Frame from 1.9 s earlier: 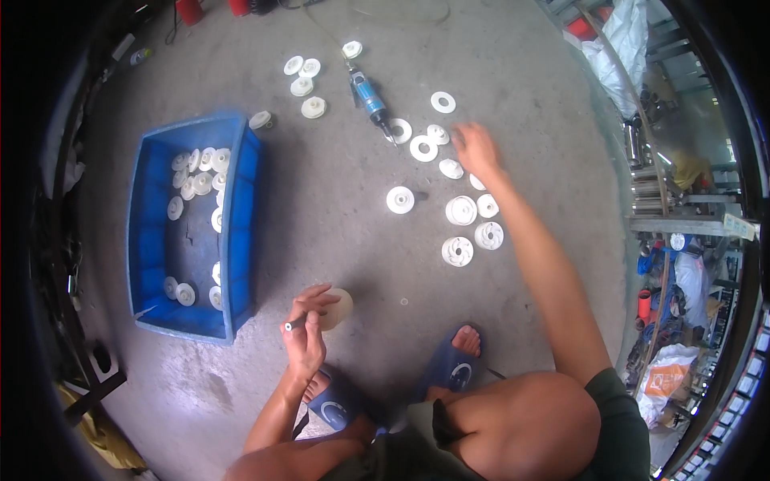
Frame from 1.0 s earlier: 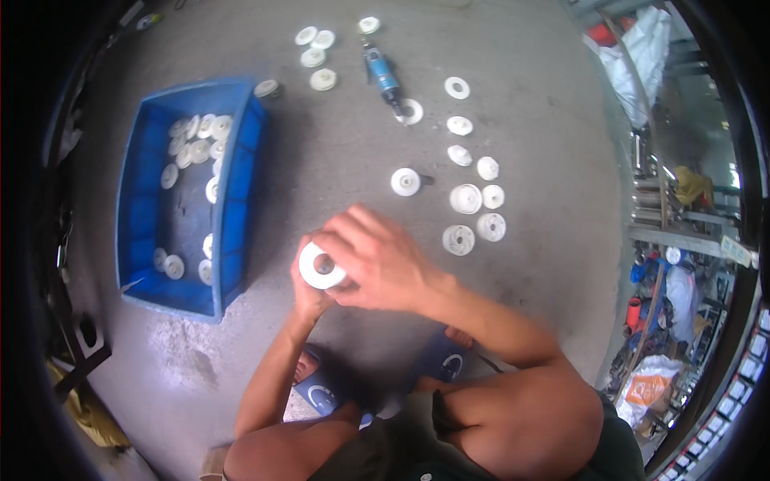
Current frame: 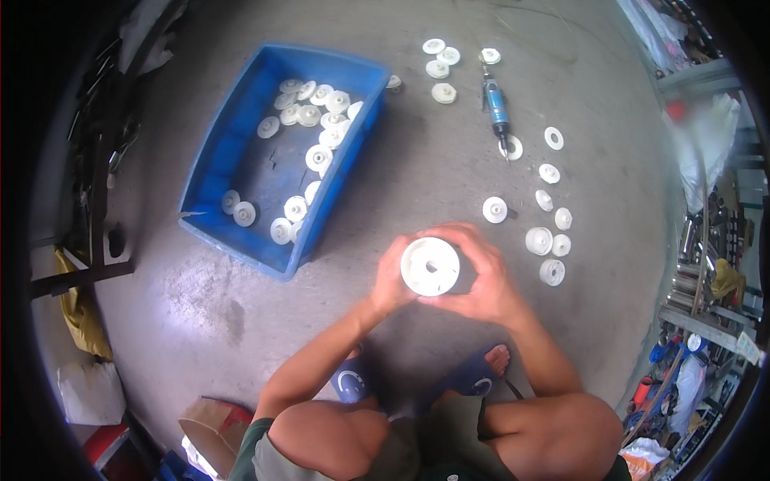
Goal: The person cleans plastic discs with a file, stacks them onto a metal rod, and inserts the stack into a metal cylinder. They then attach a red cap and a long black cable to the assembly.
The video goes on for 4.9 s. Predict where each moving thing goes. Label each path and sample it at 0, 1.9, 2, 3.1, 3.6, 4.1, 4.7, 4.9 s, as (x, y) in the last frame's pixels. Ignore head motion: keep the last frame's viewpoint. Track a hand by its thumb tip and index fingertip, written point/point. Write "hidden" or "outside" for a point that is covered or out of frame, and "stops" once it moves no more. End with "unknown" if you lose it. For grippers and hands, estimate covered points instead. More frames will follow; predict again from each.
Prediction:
stack of white plastic discs on a metal rod: hidden (407, 257) (401, 255) (417, 265) (420, 256) stops
white plastic impeller disc: (296, 208) (381, 256) (383, 257) (416, 265) (419, 256) hidden hidden hidden
flat white plastic ring: (553, 138) (553, 138) (553, 138) (553, 138) (534, 134) (472, 229) (435, 255) (435, 256)
left hand: (438, 279)/(430, 246) (394, 260)/(411, 231) (394, 256)/(404, 225) (436, 277)/(429, 240) (440, 266)/(426, 231) (449, 264)/(426, 223) (445, 273)/(423, 233) (444, 272)/(425, 237)
right hand: (427, 291)/(428, 235) (400, 264)/(399, 242) (416, 260)/(417, 240) (542, 153)/(550, 148) (525, 142)/(533, 138) (437, 260)/(447, 215) (528, 253)/(542, 227) (535, 258)/(537, 228)

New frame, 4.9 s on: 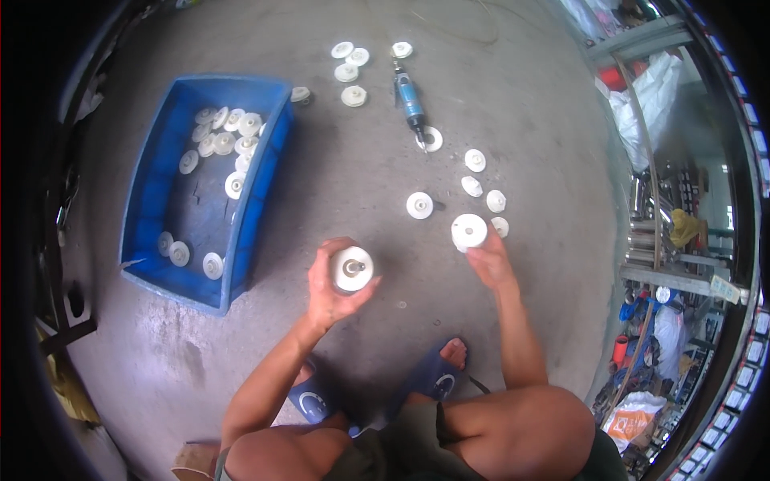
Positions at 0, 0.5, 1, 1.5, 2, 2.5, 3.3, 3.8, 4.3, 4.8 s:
stack of white plastic discs on a metal rod: (353, 269) (359, 268) (348, 267) (341, 273) (318, 257) (338, 263) (341, 280) (345, 282) (363, 287) (344, 275)
white plastic cup-shaped housing: (469, 232) (379, 265) (358, 264) (341, 272) hidden hidden hidden hidden hidden hidden
white plastic impeller disc: (189, 161) (189, 161) (189, 161) (187, 149) (301, 227) (321, 251) hidden hidden hidden hidden
flat white plastic ring: (430, 138) (430, 138) (430, 138) (430, 138) (430, 138) (430, 138) (345, 258) (347, 282) hidden hidden
white plastic cup-shaped housing: (495, 257) (495, 257) (495, 257) (495, 257) (495, 257) (495, 257) (495, 257) (490, 257) (364, 285) (362, 277)
left hand: (376, 278)/(349, 248) (385, 283)/(360, 241) (268, 236)/(241, 195) (196, 157)/(192, 150) (308, 239)/(306, 213) (309, 260)/(325, 246) (357, 293)/(303, 242) (371, 297)/(343, 256) (381, 300)/(352, 255) (271, 232)/(264, 195)
right hand: (472, 248)/(471, 217) (381, 293)/(372, 230) (364, 271)/(364, 259) (343, 285)/(335, 265) (319, 255)/(321, 241) (379, 215)/(381, 205) (373, 266)/(360, 249) (476, 264)/(499, 246) (369, 311)/(364, 254) (365, 274)/(359, 257)

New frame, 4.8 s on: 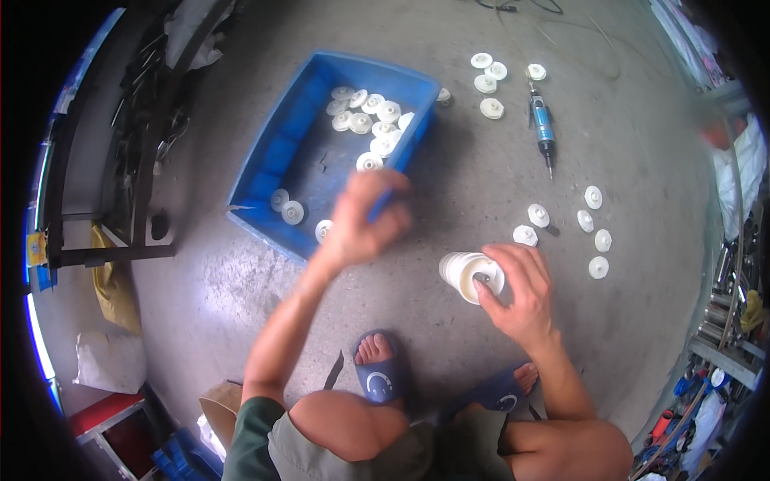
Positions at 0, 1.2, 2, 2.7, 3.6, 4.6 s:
stack of white plastic discs on a metal rod: (464, 273) (428, 281) (443, 281) (451, 270) (478, 274) hidden
white plastic impeller disc: hidden (419, 271) (423, 294) (441, 271) (477, 275) hidden
left hand: (397, 217)/(399, 181) (419, 253)/(426, 250) (430, 306)/(424, 285) (450, 279)/(448, 264) (481, 293)/(488, 272) (450, 286)/(457, 267)
right hand: (484, 277)/(483, 260) (420, 286)/(429, 267) (520, 275)/(523, 270) (521, 347)/(524, 343) (493, 291)/(497, 286) (462, 286)/(462, 263)

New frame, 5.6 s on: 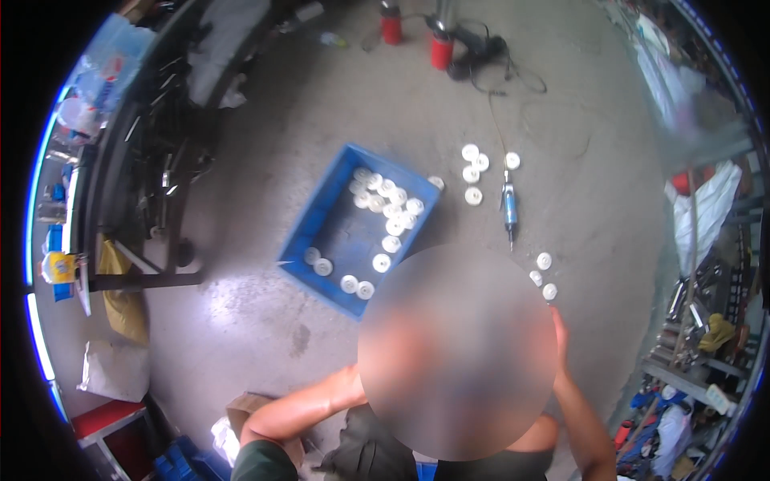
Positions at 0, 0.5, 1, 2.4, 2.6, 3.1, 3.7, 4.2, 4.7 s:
small metal washer: hidden hidden hidden hidden (53, 207) (45, 236) hidden hidden (42, 241)

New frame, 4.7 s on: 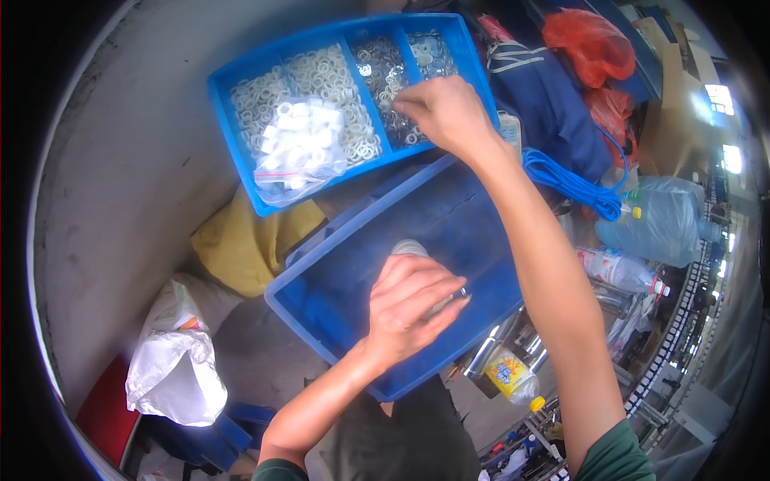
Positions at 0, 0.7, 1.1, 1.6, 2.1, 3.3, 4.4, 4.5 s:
stack of white plastic discs on a metal rod: (410, 255) (426, 270) (436, 277) (427, 252) (449, 281) (432, 266) (454, 282) (467, 292)
small metal washer: hidden (409, 112) (465, 262) (474, 278) hidden hidden hidden hidden
left hand: (459, 296)/(460, 280) (460, 285)/(462, 269) (457, 274)/(455, 256) (463, 283)/(472, 266) (476, 288)/(438, 228) (487, 270)/(466, 235) (440, 285)/(442, 279) (453, 301)/(453, 294)
right hand: (401, 105)/(400, 99) (416, 109)/(413, 103) (470, 259)/(470, 253) (479, 285)/(476, 277) (465, 298)/(465, 280) (474, 283)/(481, 277) (479, 442)/(488, 430) (483, 448)/(491, 437)

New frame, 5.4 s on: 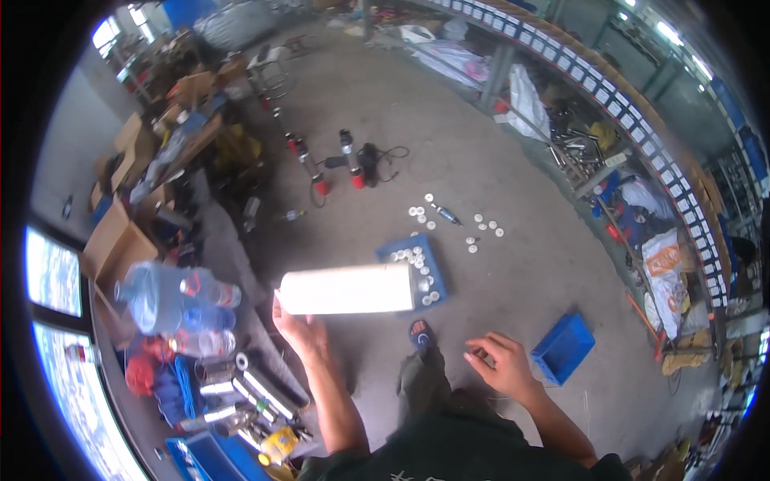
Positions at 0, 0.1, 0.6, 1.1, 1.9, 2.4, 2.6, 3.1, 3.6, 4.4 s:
stack of white plastic discs on a metal rod: (348, 290) (365, 263) (444, 219) (455, 253) (461, 255) (459, 255) (459, 256) (458, 256) (459, 257) (449, 273)
dark metal coupling sleeve: hidden hidden hidden hidden (475, 242) (468, 244) (469, 244) (470, 243) (473, 240) (449, 286)
left hand: (282, 294)/(285, 292) (311, 258)/(312, 256) (422, 220)/(421, 221) (453, 258)/(452, 255) (463, 255)/(460, 252) (469, 250)/(465, 246) (472, 249)/(466, 245) (473, 248)/(465, 243) (474, 245)/(466, 241) (451, 283)/(447, 283)
right hand: (469, 356)/(471, 348) (487, 327)/(490, 321) (501, 257)/(503, 259) (475, 244)/(473, 239) (476, 245)/(475, 240) (470, 244)/(467, 241) (471, 244)/(467, 242) (473, 245)/(468, 240) (474, 243)/(472, 237) (455, 268)/(455, 268)

